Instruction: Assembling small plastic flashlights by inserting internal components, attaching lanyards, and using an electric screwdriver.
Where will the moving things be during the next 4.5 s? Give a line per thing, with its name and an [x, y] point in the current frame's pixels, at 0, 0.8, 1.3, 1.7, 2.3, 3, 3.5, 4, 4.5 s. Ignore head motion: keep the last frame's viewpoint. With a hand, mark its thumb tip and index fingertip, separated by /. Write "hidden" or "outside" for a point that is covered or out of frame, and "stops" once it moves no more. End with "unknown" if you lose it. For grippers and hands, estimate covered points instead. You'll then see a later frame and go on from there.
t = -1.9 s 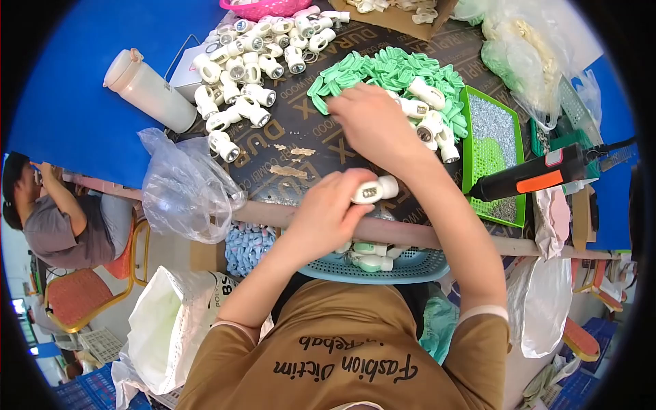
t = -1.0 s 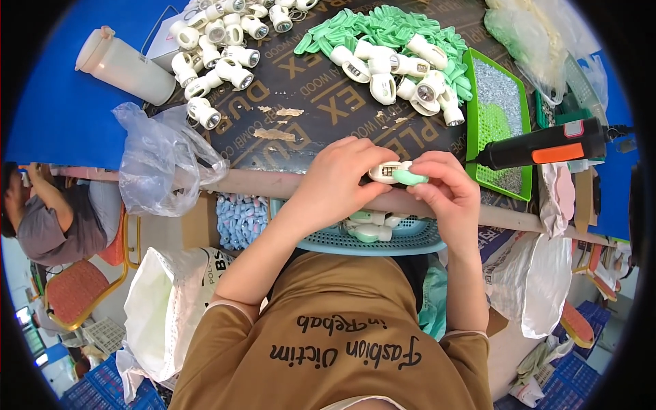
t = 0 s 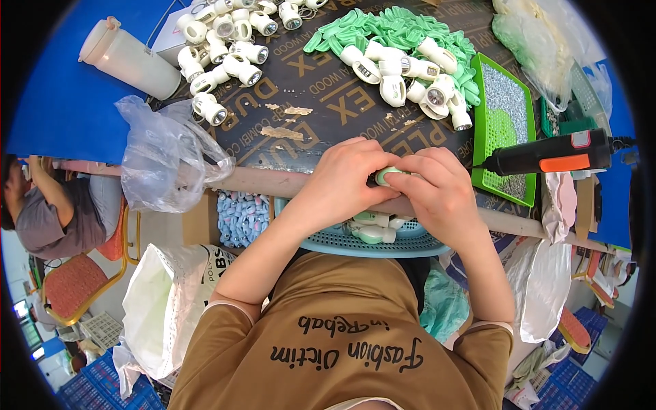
white mini flashlight: [391, 176] [406, 179] [404, 184] stops
green battery cover: [387, 176] [394, 179] [391, 184] [397, 186] [400, 188] [394, 188] stops
black and orange electric screwdriver: [546, 155] [546, 155] [546, 155] [546, 155] [551, 154] [586, 186] [571, 202] stops
left hand: [386, 192]/[394, 165] [394, 195]/[405, 166] [394, 198]/[402, 175] [398, 199]/[407, 175] [413, 198]/[418, 175] stops
right hand: [404, 193]/[398, 177] [393, 260]/[386, 253] [355, 245]/[355, 223] [370, 224]/[370, 204] [528, 172]/[545, 119] [580, 181]/[587, 147] [571, 187]/[575, 165] [568, 182]/[566, 165] [574, 183]/[569, 164]

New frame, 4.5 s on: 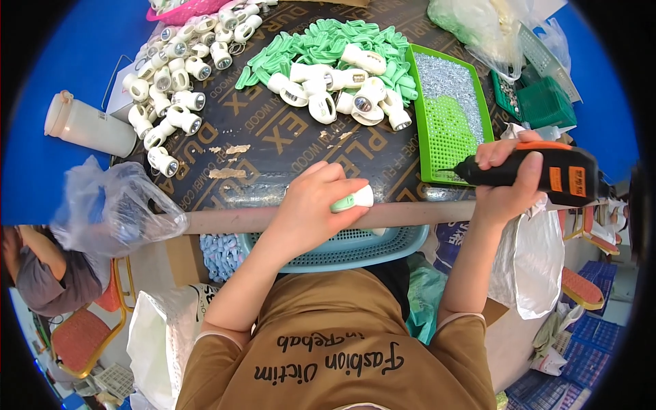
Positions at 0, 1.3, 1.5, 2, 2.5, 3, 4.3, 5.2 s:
white mini flashlight: [356, 198] [361, 195] [360, 195] [364, 196] [366, 194] [346, 181] [347, 247] hidden
black and orange electric screwdriver: [530, 170] [473, 196] [466, 201] [462, 220] [464, 226] [490, 129] [495, 128] [495, 128]
left hand: [360, 209]/[364, 184] [363, 208]/[364, 187] [362, 207]/[364, 186] [364, 209]/[364, 188] [365, 206]/[365, 188] [358, 192]/[357, 163] [342, 260]/[353, 234] [303, 84]/[303, 63]
right hand: [531, 151]/[524, 132] [553, 274]/[461, 133] [552, 283]/[452, 141] [525, 318]/[448, 185] [509, 332]/[441, 178] [521, 148]/[515, 96] [362, 200]/[353, 176] [350, 181]/[344, 174]

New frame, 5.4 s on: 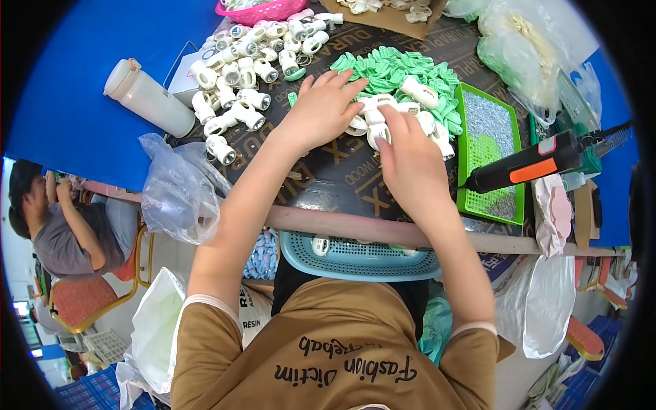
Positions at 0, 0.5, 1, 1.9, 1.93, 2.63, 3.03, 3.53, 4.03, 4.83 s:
black and orange electric screwdriver: [524, 164] [524, 164] [524, 164] [524, 164] [524, 164] [524, 164] [524, 164] [524, 164] [526, 200] [552, 205]
white mini flashlight: [378, 131] [393, 179] [348, 173] [395, 214] [396, 214] [383, 214] [384, 213] [405, 216] stops
green battery cover: hidden hidden hidden [393, 125] [394, 133] [379, 215] [384, 214] [396, 218] stops
white mini flashlight: hidden [407, 155] [414, 159] [428, 166] stops
left hand: [360, 105]/[362, 81] [375, 208]/[366, 159] [349, 191]/[344, 165] [386, 230]/[391, 202] [386, 230]/[391, 202] [385, 229]/[389, 208] [384, 230]/[388, 209] [402, 229]/[409, 204] [409, 233]/[411, 207] [410, 231]/[415, 207]
right hand: [382, 141]/[385, 112] [387, 186]/[404, 143] [404, 148]/[399, 138] [400, 131]/[397, 122] [400, 142]/[397, 131] [394, 229]/[389, 215] [395, 230]/[387, 215] [502, 223]/[528, 221] [519, 220]/[542, 164] [588, 249]/[572, 171]

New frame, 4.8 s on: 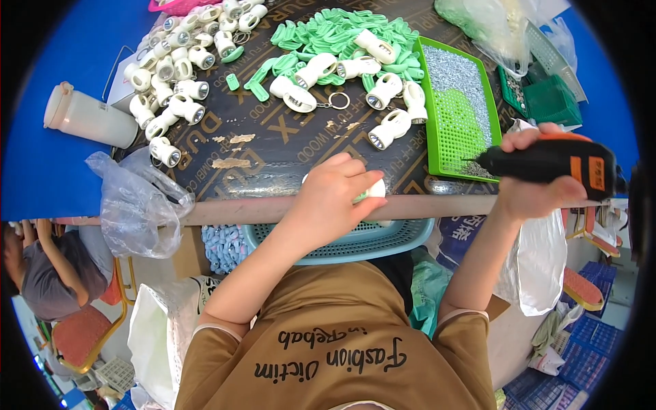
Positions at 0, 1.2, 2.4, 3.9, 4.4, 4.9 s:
black and orange electric screwdriver: [548, 165] [539, 149] [481, 190] [451, 194] [510, 151] [509, 130]
white mini flashlight: [371, 190] [369, 189] [375, 188] [375, 186] [373, 189] [378, 221]
green battery cover: [361, 196] [358, 195] [364, 193] [367, 194] [363, 193] [366, 232]
left hand: [380, 203]/[381, 176] [377, 204]/[374, 177] [377, 202]/[376, 176] [378, 203]/[374, 184] [372, 201]/[383, 157] [382, 245]/[363, 133]
right hand: [585, 210]/[557, 123] [576, 169]/[538, 112] [565, 281]/[488, 143] [550, 300]/[447, 155] [578, 201]/[513, 91] [427, 239]/[412, 177]

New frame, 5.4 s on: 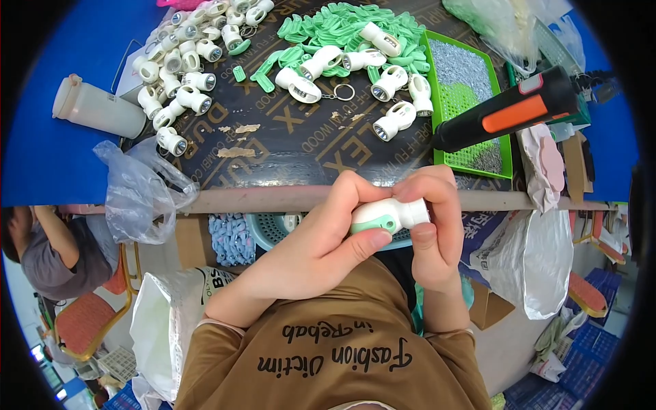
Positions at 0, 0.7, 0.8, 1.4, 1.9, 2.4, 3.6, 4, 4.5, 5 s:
white mini flashlight: [390, 216] [384, 206] [384, 212] [384, 232] [378, 230] [385, 225] [355, 199] [346, 197] [346, 196] [343, 241]
left hand: [389, 235]/[387, 203] [370, 204]/[386, 197] [353, 188]/[398, 206] [362, 223]/[405, 232] [370, 225]/[400, 231] [373, 240]/[399, 208] [340, 207]/[371, 187] [326, 202]/[369, 188] [326, 204]/[369, 185] [343, 257]/[343, 229]
right hand: [419, 228]/[400, 188] [428, 204]/[388, 163] [437, 208]/[382, 162] [434, 231]/[370, 197] [417, 225]/[373, 202] [432, 240]/[401, 142] outside outside outside outside

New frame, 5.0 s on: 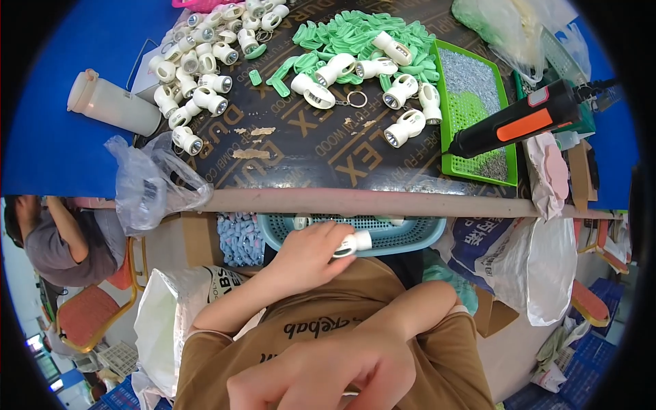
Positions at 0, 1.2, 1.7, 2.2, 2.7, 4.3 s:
white mini flashlight: [351, 244] [344, 229] stops
white mini flashlight: [405, 128] [332, 155] [316, 166] [347, 178] [351, 184] [360, 185]
green battery cover: hidden hidden hidden [404, 188] [408, 200] [354, 186]
left hand: [350, 259]/[350, 232] [349, 181]/[344, 142] [320, 179]/[330, 148] [347, 194]/[351, 165] [353, 204]/[358, 169] [357, 204]/[361, 172]

